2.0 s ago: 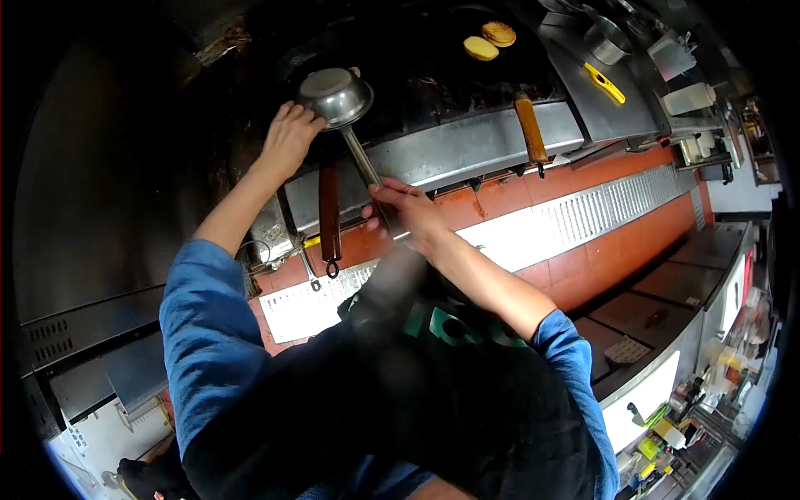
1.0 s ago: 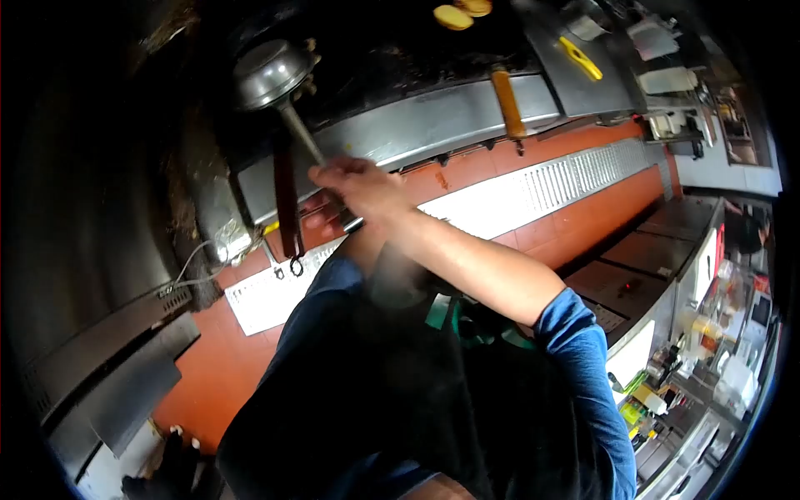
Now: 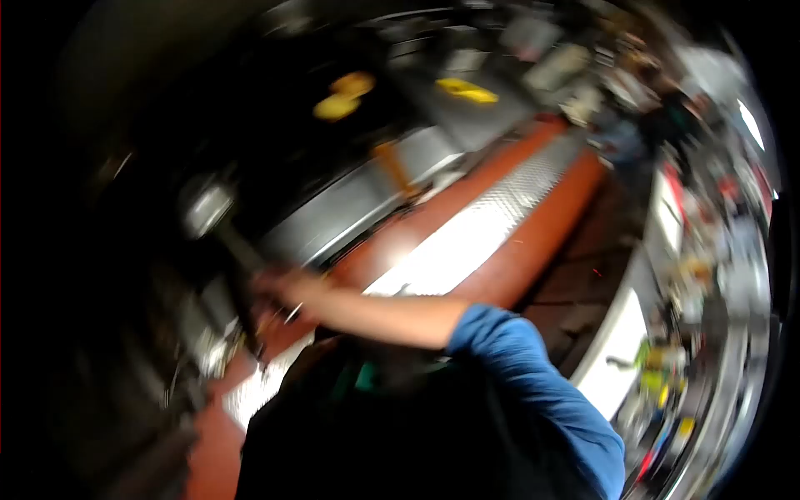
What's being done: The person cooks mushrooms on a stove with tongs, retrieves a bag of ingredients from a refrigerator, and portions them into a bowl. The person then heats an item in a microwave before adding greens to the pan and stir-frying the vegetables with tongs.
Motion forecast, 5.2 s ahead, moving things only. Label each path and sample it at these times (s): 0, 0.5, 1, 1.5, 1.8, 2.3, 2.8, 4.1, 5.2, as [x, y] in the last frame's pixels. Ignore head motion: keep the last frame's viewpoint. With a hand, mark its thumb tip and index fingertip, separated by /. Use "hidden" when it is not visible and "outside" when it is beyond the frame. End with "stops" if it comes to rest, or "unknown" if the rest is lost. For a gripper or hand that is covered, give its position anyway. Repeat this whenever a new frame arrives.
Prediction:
small steel bowl: [206, 206] [206, 206] [206, 206] [206, 206] [206, 206] [206, 206] [206, 206] [206, 206] [172, 185]
right hand: [255, 281]/[255, 290] [250, 283]/[253, 292] [251, 280]/[259, 276] [251, 281]/[263, 273] [253, 286]/[257, 286] [252, 283]/[262, 284] [252, 282]/[261, 283] [254, 282]/[265, 280] [275, 280]/[279, 281]

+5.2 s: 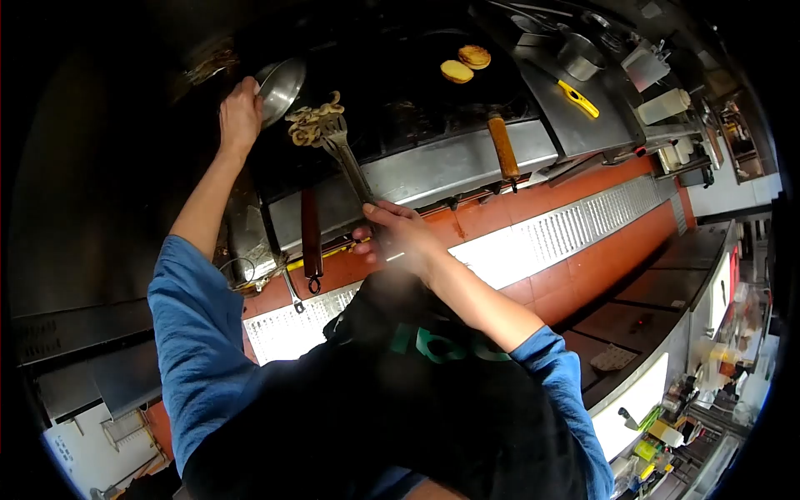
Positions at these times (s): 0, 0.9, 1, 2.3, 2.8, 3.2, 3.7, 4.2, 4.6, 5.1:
small steel bowl: [279, 91] [275, 101] [249, 90] [251, 250] [259, 256] [247, 269] [243, 281] [250, 279] [254, 277] [257, 279]
metal tongs: [358, 182] [381, 190] [381, 144] [381, 124] [322, 89] [297, 108] [316, 84] [340, 93] [366, 115] [316, 135]
sliced mushrooms: [312, 122] [312, 122] [312, 122] [294, 133] [294, 118] [295, 136] [303, 134] [290, 134] [285, 141] [287, 141]
left hand: [256, 97]/[254, 87] [246, 111]/[242, 103] [226, 117]/[219, 116] [239, 302]/[235, 305] [248, 308]/[244, 310] [239, 320]/[235, 325] [236, 334]/[231, 337] [242, 333]/[237, 338] [247, 328]/[242, 334] [251, 331]/[246, 340]
right hand: [366, 207]/[366, 211] [402, 225]/[401, 222] [394, 187]/[399, 180] [405, 136]/[403, 117] [340, 102]/[340, 82] [319, 114]/[314, 97] [344, 93]/[336, 77] [378, 97]/[367, 82] [405, 110]/[386, 93] [353, 124]/[340, 108]

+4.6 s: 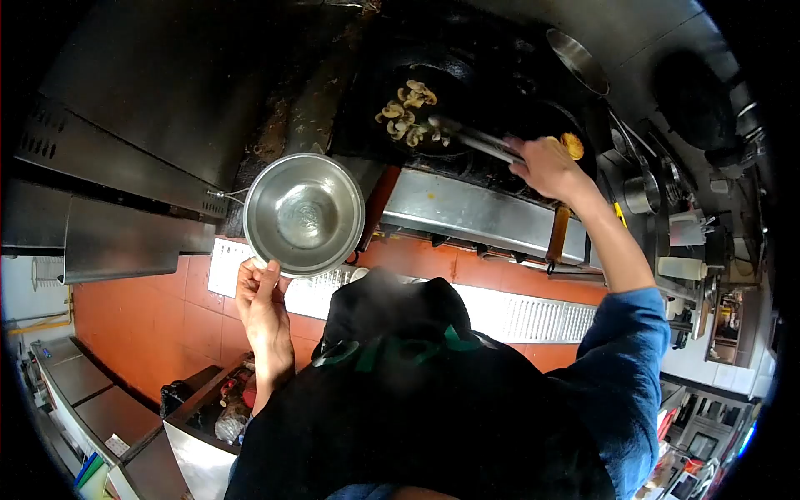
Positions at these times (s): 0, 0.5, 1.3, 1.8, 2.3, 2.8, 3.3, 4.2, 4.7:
small steel bowl: [304, 215] [303, 218] [302, 214] [310, 212] [317, 212] [316, 214] [314, 218] [319, 209] [324, 213]
metal tongs: [485, 142] [436, 129] [425, 107] [476, 99] [450, 131] [452, 107] [446, 109] [479, 121] [482, 120]
left hand: [273, 262]/[263, 265] [273, 267]/[262, 272] [271, 261]/[262, 263] [279, 256]/[269, 262] [283, 256]/[273, 261] [285, 256]/[275, 261] [283, 260]/[274, 264] [288, 253]/[275, 263] [291, 257]/[280, 260]
right hand: [519, 162]/[512, 137] [474, 144]/[469, 122] [463, 115]/[446, 98] [498, 102]/[485, 88] [488, 136]/[472, 114] [491, 117]/[468, 94] [467, 127]/[464, 112] [491, 128]/[491, 132] [495, 123]/[495, 131]

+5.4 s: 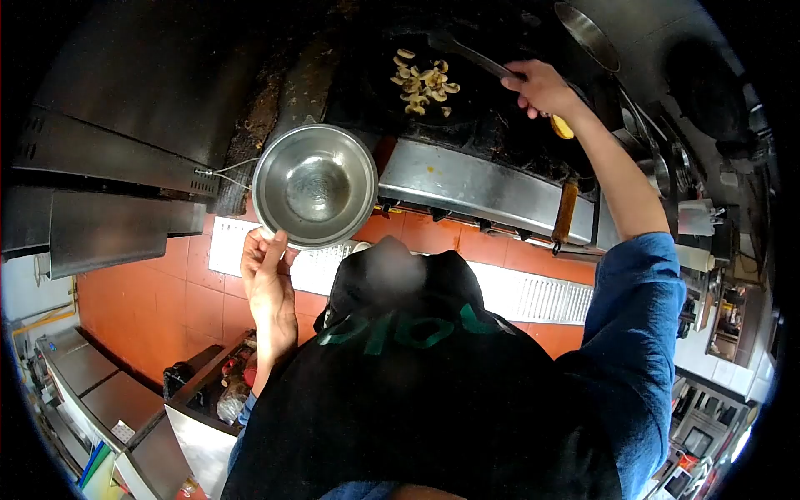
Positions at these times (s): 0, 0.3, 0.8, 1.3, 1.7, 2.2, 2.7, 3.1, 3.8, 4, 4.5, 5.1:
small steel bowl: [315, 186] [327, 182] [328, 188] [315, 199] [327, 195] [329, 190] [334, 181] [329, 181] [529, 305] [554, 426] outside [507, 499]
metal tongs: [489, 65] [466, 69] [484, 93] [477, 81] [465, 76] [469, 105] [488, 132] [495, 121] [604, 345] [559, 462] outside [545, 477]
sliced mushrooms: [424, 84] [426, 86] [425, 85] [425, 85] [425, 85] [425, 87] [425, 87] [425, 88] [463, 121] [463, 121] hidden hidden
left hand: [283, 234]/[273, 237] [288, 228]/[279, 227] [287, 233]/[278, 234] [281, 245]/[271, 246] [287, 240]/[278, 241] [289, 235]/[278, 240] [291, 227]/[281, 230] [286, 225]/[274, 224] [467, 267]/[465, 256] [535, 388]/[540, 378] [504, 480]/[507, 477] [566, 431]/[555, 425]
right hand: [502, 83]/[504, 71] [495, 82]/[480, 59] [526, 110]/[504, 83] [511, 100]/[501, 76] [496, 95]/[485, 72] [509, 126]/[495, 100] [528, 154]/[516, 127] [535, 137]/[525, 120] [565, 356]/[579, 348] [531, 465]/[531, 461] outside [534, 471]/[528, 483]

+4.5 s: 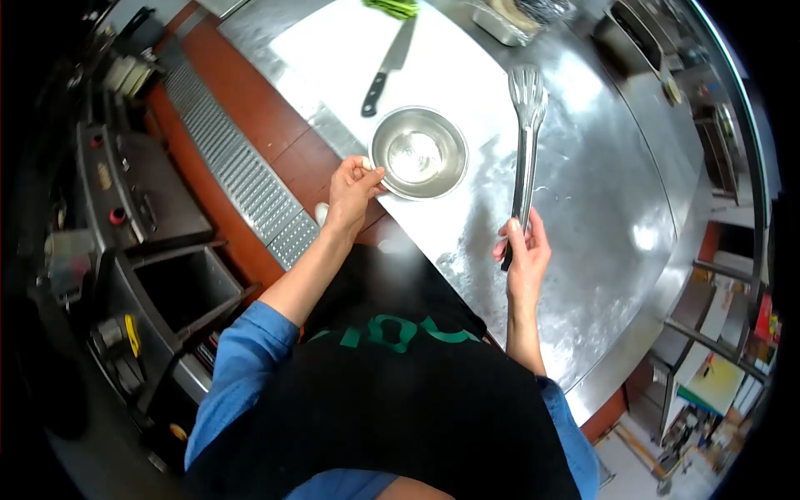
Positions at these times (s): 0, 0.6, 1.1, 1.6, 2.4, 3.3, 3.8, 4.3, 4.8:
small steel bowl: [419, 152] [413, 108] hidden hidden hidden hidden hidden hidden hidden
metal tongs: [525, 162] [336, 38] [266, 4] hidden hidden hidden hidden hidden hidden
steel refrigerator door: hidden hidden [239, 35] [239, 35] [190, 61] stops
clear zip bag of brown food: hidden hidden hidden hidden hidden hidden hidden [173, 75] [138, 62]
left hand: [382, 170]/[375, 168] [246, 158]/[264, 157] [182, 122]/[200, 126] [155, 159]/[157, 163] [134, 102]/[135, 106] [159, 119]/[159, 116] unknown
right hand: [506, 227]/[519, 208] [342, 81]/[367, 60] [195, 92]/[198, 89] [184, 33]/[196, 25] [147, 75]/[155, 72] [229, 16]/[235, 18] outside [167, 68]/[172, 73] [131, 64]/[134, 70]

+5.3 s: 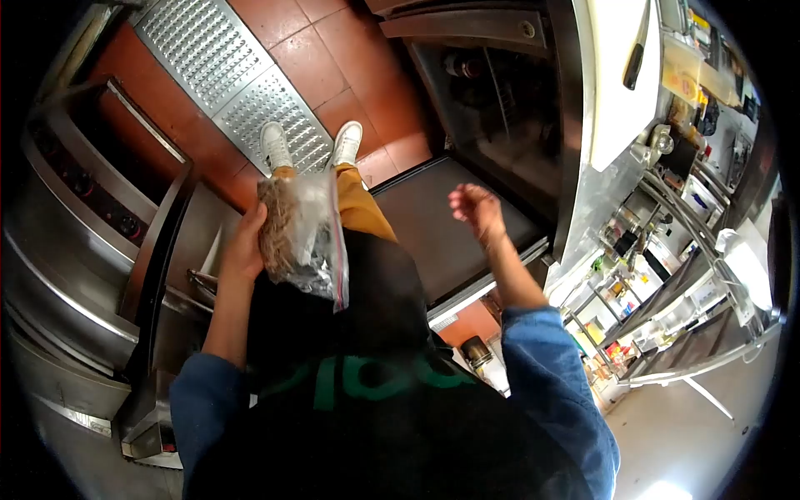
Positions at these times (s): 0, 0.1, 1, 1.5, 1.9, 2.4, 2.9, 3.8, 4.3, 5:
steel refrigerator door: [444, 235] [444, 235] [444, 235] [444, 235] [444, 235] [444, 235] [453, 234] [469, 232] [467, 227] [681, 181]
clear zip bag of brown food: [302, 237] [307, 249] [351, 265] [354, 265] [357, 263] [363, 262] [362, 256] [346, 207] [244, 160] hidden
left hand: [263, 202]/[278, 188] [266, 208]/[283, 197] [338, 214]/[329, 215] [339, 218]/[336, 216] [342, 215]/[342, 214] [348, 214]/[345, 214] [329, 222]/[339, 216] [328, 173]/[354, 175] [218, 166]/[255, 166] unknown
right hand: [469, 188]/[459, 190] [486, 169]/[476, 170] [480, 133]/[474, 132] [478, 144]/[473, 142] [477, 143]/[471, 141] [486, 143]/[479, 142] [505, 104]/[498, 102] [505, 261]/[518, 263] [481, 251]/[482, 261] outside

